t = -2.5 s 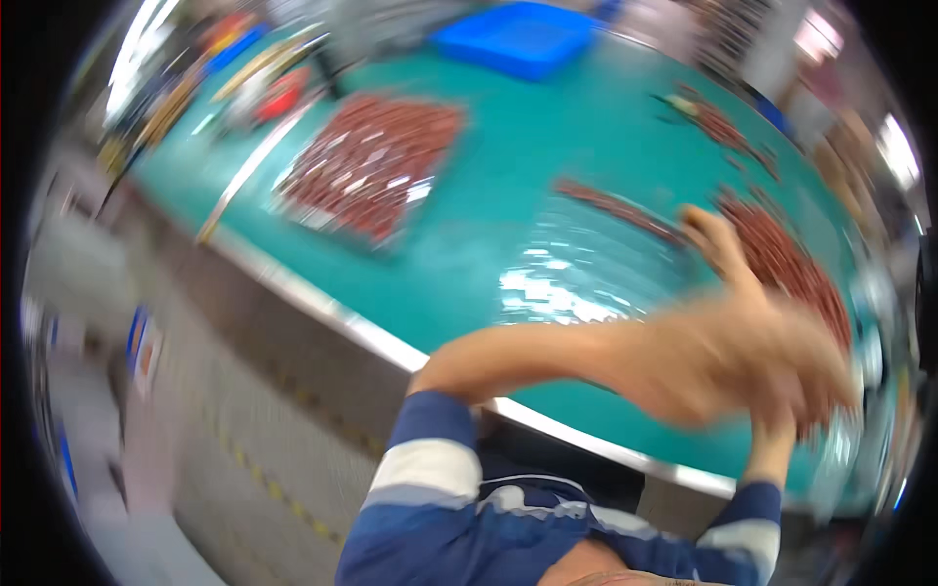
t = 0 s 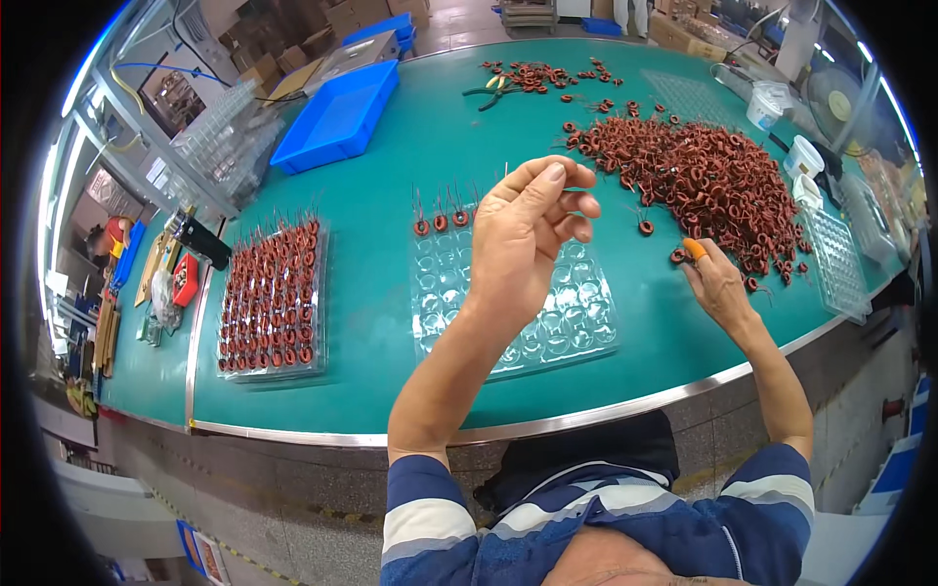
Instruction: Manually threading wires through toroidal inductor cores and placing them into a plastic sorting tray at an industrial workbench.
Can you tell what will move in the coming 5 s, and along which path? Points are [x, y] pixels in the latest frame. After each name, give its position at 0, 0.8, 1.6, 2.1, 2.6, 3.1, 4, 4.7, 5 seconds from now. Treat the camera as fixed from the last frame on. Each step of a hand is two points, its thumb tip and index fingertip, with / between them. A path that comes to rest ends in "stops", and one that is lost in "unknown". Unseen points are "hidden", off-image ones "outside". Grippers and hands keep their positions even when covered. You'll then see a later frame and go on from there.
red toroidal coil with wire leads: [679, 256] hidden hidden [630, 250] stops
left hand: [552, 165]/[572, 164] [553, 173]/[557, 170] [560, 175]/[569, 167] [593, 229]/[598, 215] [612, 233]/[612, 220] [610, 225]/[617, 241] [620, 242]/[623, 235] [619, 231]/[619, 232] [631, 240]/[631, 231]
right hand: [686, 265]/[689, 245] [672, 254]/[673, 234] [670, 249]/[674, 230] [650, 227]/[653, 211] [621, 215]/[614, 199] [628, 240]/[630, 228] [649, 251]/[657, 254] [655, 233]/[661, 226] [661, 224]/[648, 221]

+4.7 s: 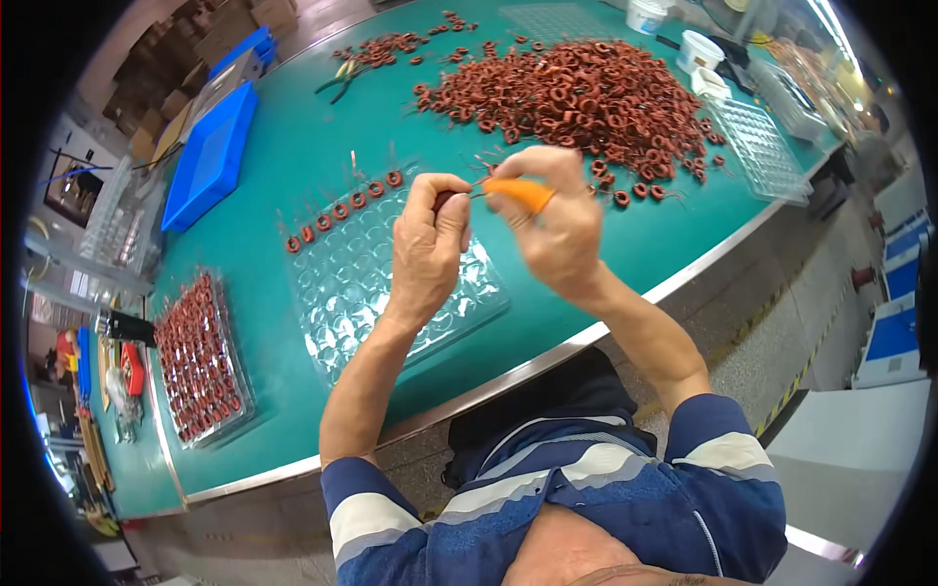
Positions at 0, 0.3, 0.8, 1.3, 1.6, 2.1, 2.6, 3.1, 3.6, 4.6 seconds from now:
red toroidal coil with wire leads: [446, 201] [460, 199] [448, 203] [499, 229] [524, 223] [485, 210] [505, 219] [526, 236] [516, 222] [490, 219]
left hand: [461, 194]/[465, 194] [477, 201]/[480, 189] [470, 206]/[469, 186] [449, 216]/[463, 221] [478, 222]/[484, 210] [444, 200]/[455, 200] [464, 213]/[459, 203] [488, 239]/[478, 223] [511, 239]/[490, 221] [481, 213]/[493, 221]
right hand: [496, 186]/[503, 176] [515, 169]/[502, 170] [505, 193]/[499, 208] [486, 203]/[481, 212] [507, 207]/[502, 215] [515, 189]/[522, 186] [482, 204]/[479, 230] [493, 213]/[495, 230] [526, 215]/[527, 230] [520, 195]/[528, 164]

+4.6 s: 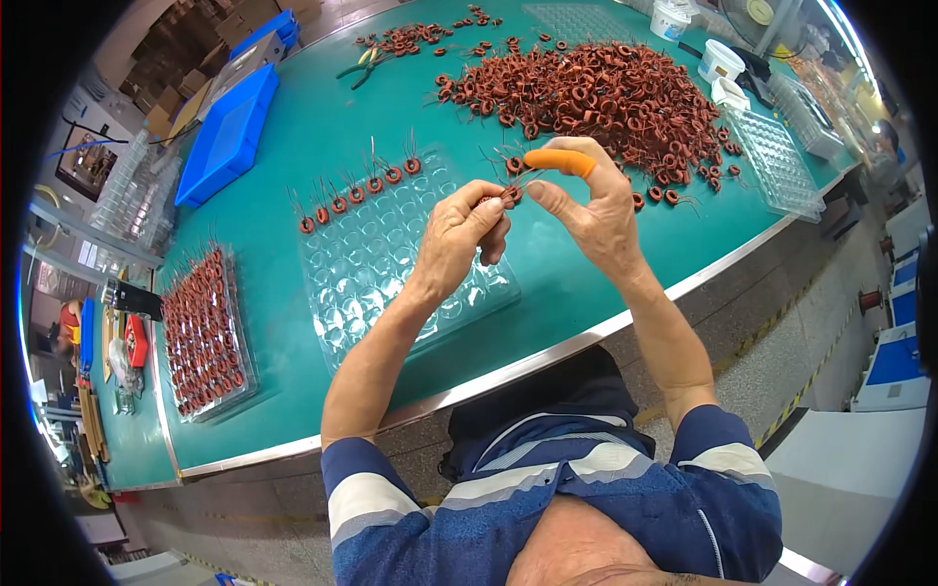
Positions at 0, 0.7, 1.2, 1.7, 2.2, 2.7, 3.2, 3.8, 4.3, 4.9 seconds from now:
red toroidal coil with wire leads: [509, 196] [504, 202] [501, 201] [455, 188] [425, 157] stops
red toroidal coil with wire leads: [516, 192] [516, 192] [516, 192] [516, 192] [516, 192] [516, 184] [468, 177] [471, 178] [462, 175] [416, 161]
left hand: [497, 198]/[508, 207] [499, 195]/[513, 211] [499, 189]/[518, 205] [478, 175]/[487, 179] [291, 139]/[292, 127] [335, 127]/[339, 116] [466, 166]/[474, 170] [476, 189]/[485, 166] [444, 167]/[452, 165] [411, 157]/[416, 151]
right hand: [536, 182]/[545, 152] [538, 201]/[547, 168] [524, 192]/[537, 167] [494, 164]/[493, 145] [428, 135]/[424, 130] [524, 201]/[520, 177] [492, 181]/[493, 149] [493, 149]/[490, 151] [471, 178]/[489, 170] [460, 147]/[455, 165]

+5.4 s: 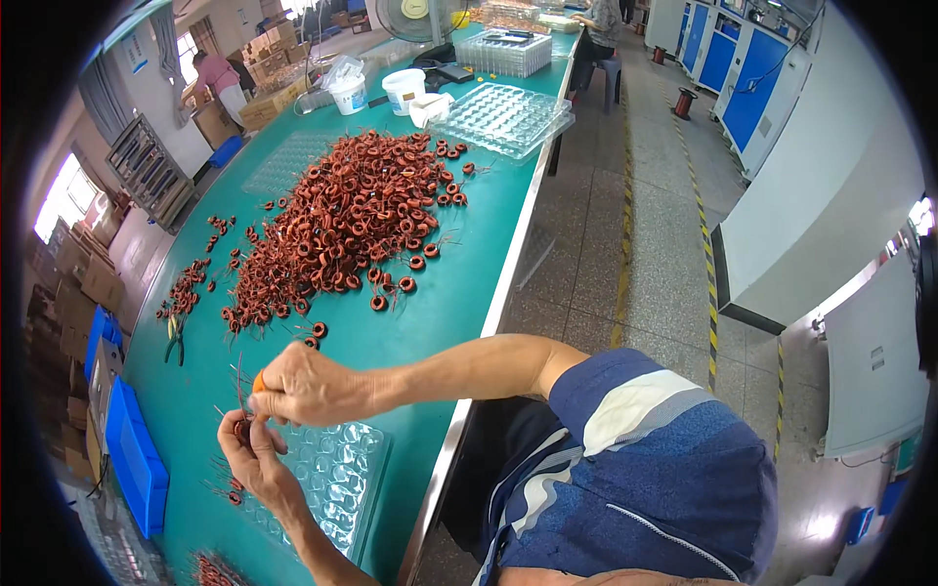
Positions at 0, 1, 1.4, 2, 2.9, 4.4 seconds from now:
red toroidal coil with wire leads: [245, 431] [283, 401] [271, 426] [255, 414] [289, 424] [277, 401]
left hand: [252, 415]/[247, 405] [262, 399]/[295, 389] [282, 406]/[293, 394] [254, 403]/[272, 394] [313, 419]/[294, 404] [281, 397]/[290, 383]
right hand: [252, 391]/[266, 406] [283, 362]/[292, 361] [286, 378]/[298, 368] [289, 348]/[295, 330] [290, 386]/[307, 395] [287, 373]/[295, 369]

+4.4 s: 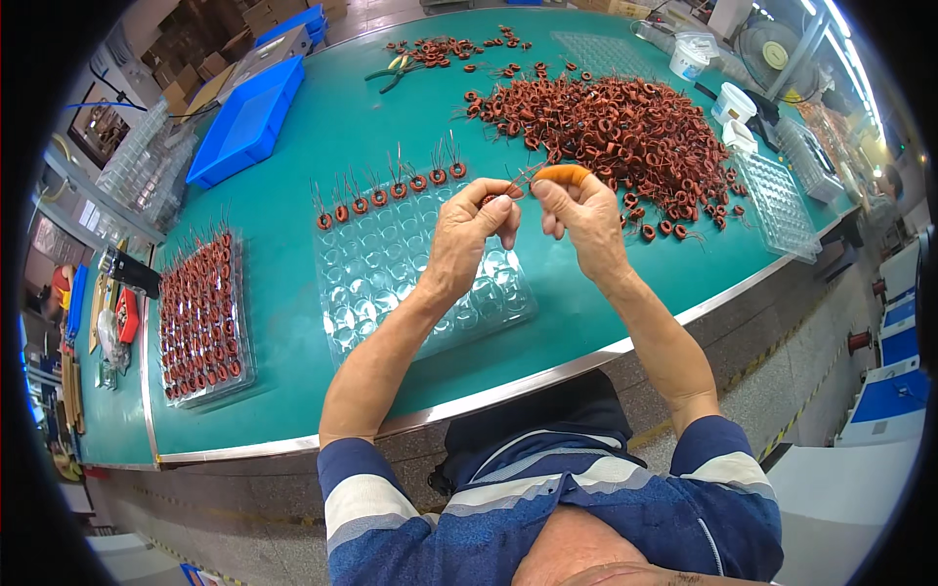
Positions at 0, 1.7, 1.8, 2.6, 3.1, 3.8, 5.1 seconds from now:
red toroidal coil with wire leads: [501, 195] [512, 207] [515, 207] [467, 167] [465, 183] stops
red toroidal coil with wire leads: [535, 187] [535, 187] [535, 187] [535, 187] [535, 187] [587, 155] [524, 207]
left hand: [507, 197]/[519, 195] [530, 206]/[528, 201] [533, 207]/[530, 202] [326, 131]/[312, 116] [348, 130]/[345, 109] [498, 201]/[499, 189] [527, 218]/[534, 205]
right hand: [537, 187]/[535, 191] [582, 202]/[588, 185] [575, 203]/[582, 184] [477, 152]/[470, 145] [500, 162]/[495, 137] [587, 149]/[586, 145] [561, 187]/[548, 187]

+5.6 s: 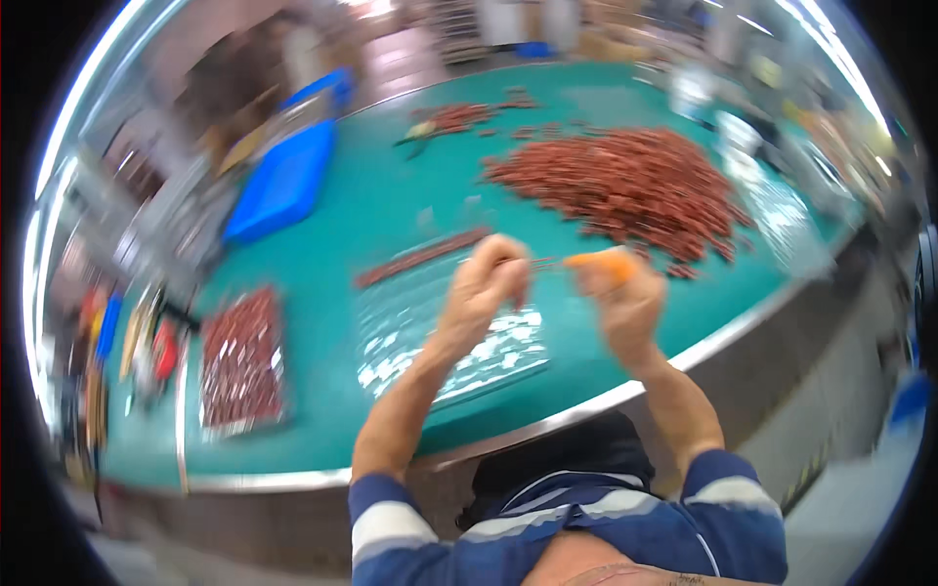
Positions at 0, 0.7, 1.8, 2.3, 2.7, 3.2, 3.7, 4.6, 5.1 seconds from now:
red toroidal coil with wire leads: [509, 267] [513, 266] [510, 268] [489, 258] [521, 283] [530, 277] [523, 271] [514, 296] [515, 265]
left hand: [520, 262]/[523, 269] [530, 268]/[531, 259] [523, 268]/[534, 265] [503, 255]/[508, 249] [524, 294]/[518, 271] [546, 285]/[536, 268] [528, 272]/[545, 264] [515, 276]/[537, 295] [516, 261]/[532, 267]
right hand: [581, 264]/[571, 267] [554, 252]/[534, 259] [567, 252]/[566, 249] [570, 253]/[560, 259] [541, 266]/[537, 283] [559, 271]/[561, 284] [542, 251]/[542, 239] [575, 257]/[552, 255] [584, 241]/[568, 241]

